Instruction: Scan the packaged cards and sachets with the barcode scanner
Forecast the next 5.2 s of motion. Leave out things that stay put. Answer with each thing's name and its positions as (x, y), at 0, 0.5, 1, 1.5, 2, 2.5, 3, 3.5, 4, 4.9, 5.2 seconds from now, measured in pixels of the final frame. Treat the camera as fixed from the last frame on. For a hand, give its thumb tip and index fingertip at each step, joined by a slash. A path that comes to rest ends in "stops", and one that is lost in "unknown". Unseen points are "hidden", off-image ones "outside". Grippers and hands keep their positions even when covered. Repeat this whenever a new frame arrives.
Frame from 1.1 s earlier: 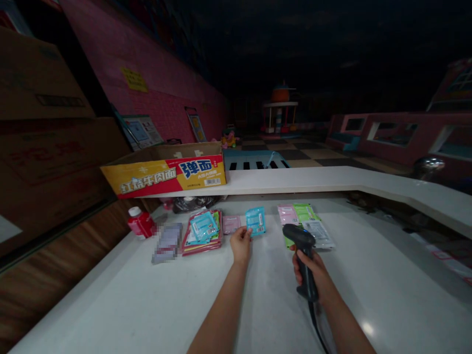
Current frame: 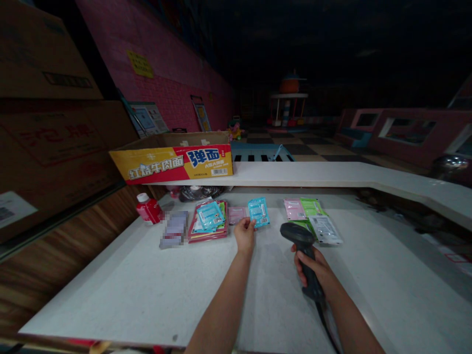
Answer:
black barcode scanner: (305, 254) (306, 252) (305, 252) (305, 252) (305, 252) (307, 251) (327, 245) (329, 241) (325, 243) (306, 252) (306, 252)
pink sachet: (294, 209) (294, 209) (294, 209) (294, 209) (294, 209) (294, 209) (294, 209) (294, 206) (279, 203) (258, 210) (257, 212)
left hand: (256, 219)/(256, 221) (252, 219)/(247, 217) (253, 224)/(252, 216) (265, 227)/(264, 221) (262, 226)/(263, 226) (266, 227)/(262, 218) (268, 227)/(269, 220) (290, 214)/(285, 210) (276, 215)/(275, 219) (255, 223)/(258, 229) (256, 221)/(259, 223)
right hand: (296, 250)/(294, 249) (296, 249)/(294, 249) (295, 248)/(294, 248) (295, 248)/(294, 248) (296, 248)/(294, 247) (297, 246)/(295, 246) (320, 236)/(318, 238) (323, 232)/(319, 236) (319, 234)/(316, 238) (295, 250)/(295, 250) (296, 250)/(295, 251)

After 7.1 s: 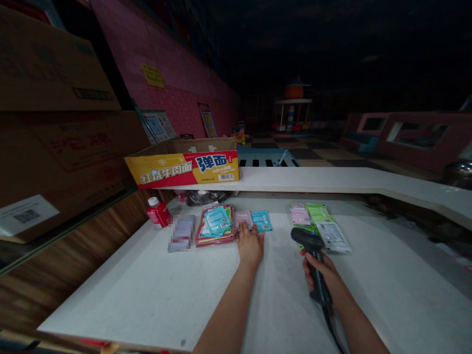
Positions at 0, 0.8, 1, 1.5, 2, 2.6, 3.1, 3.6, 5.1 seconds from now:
black barcode scanner: (314, 258) (332, 250) (331, 248) (329, 251) (313, 261) (317, 258) (318, 257) (320, 256) (379, 254)
pink sachet: (300, 214) (300, 214) (300, 212) (284, 215) (267, 219) (272, 221) (264, 222) (263, 221) (267, 219)
left hand: (261, 234)/(254, 225) (290, 222)/(291, 219) (295, 220)/(290, 214) (279, 223)/(278, 225) (264, 228)/(265, 233) (267, 229)/(267, 230) (259, 227)/(258, 223) (276, 242)/(277, 233) (314, 239)/(316, 236)
right hand: (304, 252)/(302, 253) (325, 241)/(323, 245) (324, 240)/(322, 244) (321, 243)/(320, 245) (302, 257)/(301, 257) (307, 253)/(305, 254) (308, 252)/(306, 252) (311, 249)/(307, 251) (377, 246)/(360, 244)

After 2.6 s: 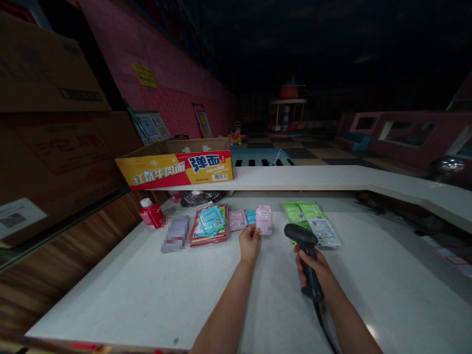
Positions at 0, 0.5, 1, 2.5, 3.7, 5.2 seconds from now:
black barcode scanner: (308, 254) (309, 252) (310, 252) (366, 248) (358, 251) (326, 246)
silver-white sachet: (324, 233) (324, 233) (324, 233) (324, 233) (283, 237) (268, 239)
left hand: (261, 228)/(261, 228) (253, 225)/(252, 222) (270, 240)/(271, 231) (306, 236)/(308, 233) (273, 226)/(269, 231) (257, 230)/(258, 235)
right hand: (298, 249)/(296, 250) (299, 248)/(297, 249) (301, 245)/(299, 247) (364, 240)/(349, 239) (353, 240)/(344, 244) (321, 239)/(315, 243)

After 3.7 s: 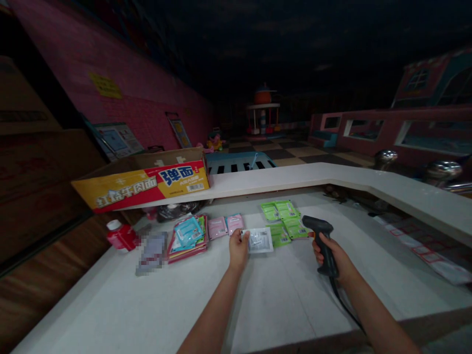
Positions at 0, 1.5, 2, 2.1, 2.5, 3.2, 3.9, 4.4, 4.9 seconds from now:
black barcode scanner: (322, 241) (296, 241) (300, 245) (301, 244) (300, 243) (306, 241) (309, 240) (307, 240) (300, 243)
silver-white sachet: (259, 240) (243, 244) (224, 231) (223, 223) stops
green sachet: (279, 235) (279, 235) (279, 235) (279, 235) (279, 235) (279, 235) (278, 232) (274, 238) (249, 226)
left hand: (250, 231)/(248, 236) (236, 237)/(238, 241) (224, 235)/(220, 240) (225, 227)/(221, 230) (228, 238)/(224, 232) (244, 238)/(239, 227) (281, 244)/(271, 227) (273, 247)/(263, 229) (248, 227)/(245, 229)
right hand: (317, 232)/(312, 236) (290, 236)/(287, 241) (296, 240)/(292, 243) (297, 240)/(292, 243) (296, 239)/(292, 243) (302, 237)/(299, 240) (305, 233)/(303, 238) (304, 234)/(301, 238) (295, 239)/(290, 240)

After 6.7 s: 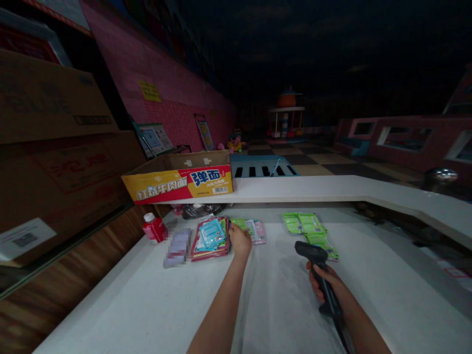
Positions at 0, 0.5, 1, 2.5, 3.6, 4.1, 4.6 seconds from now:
black barcode scanner: (319, 269) (318, 270) (319, 269) (327, 262) (317, 271) stops
green sachet: (293, 223) (293, 223) (293, 223) (275, 232) (269, 233) (260, 231) (255, 230)
left hand: (246, 231)/(238, 222) (259, 242)/(252, 229) (258, 241)/(250, 228) (273, 238)/(270, 236) (268, 241)/(265, 241) (259, 235)/(256, 239) (249, 231)/(248, 233)
right hand: (311, 263)/(308, 267) (311, 264)/(307, 267) (313, 262)/(308, 265) (321, 253)/(316, 256) (309, 266)/(306, 269) (314, 263)/(307, 266) (314, 261)/(308, 265)

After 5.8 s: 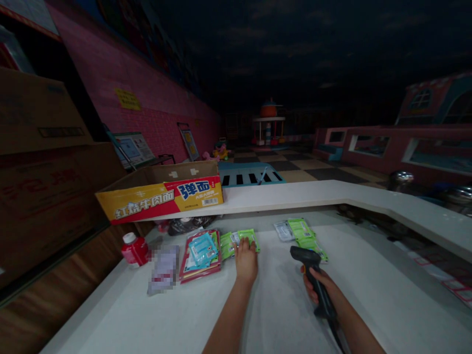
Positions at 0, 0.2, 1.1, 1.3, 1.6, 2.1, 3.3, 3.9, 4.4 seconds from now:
black barcode scanner: (313, 273) (314, 272) (317, 262) (317, 263) (318, 265) (310, 272) (313, 278) (312, 271) (312, 270)
silver-white sachet: (283, 230) (283, 230) (283, 230) (282, 229) (280, 233) (265, 248) (267, 251) (247, 246) (238, 243)
left hand: (253, 253)/(254, 243) (259, 252)/(264, 242) (284, 238)/(274, 233) (284, 240)/(278, 234) (273, 243)/(272, 244) (257, 247)/(257, 250) (257, 249)/(259, 252) (243, 251)/(241, 253) (239, 249)/(238, 249)
right hand: (308, 267)/(302, 271) (309, 264)/(303, 269) (312, 255)/(306, 259) (312, 255)/(306, 259) (313, 257)/(308, 260) (304, 269)/(300, 271) (301, 280)/(303, 280) (307, 265)/(300, 268) (308, 265)/(300, 269)

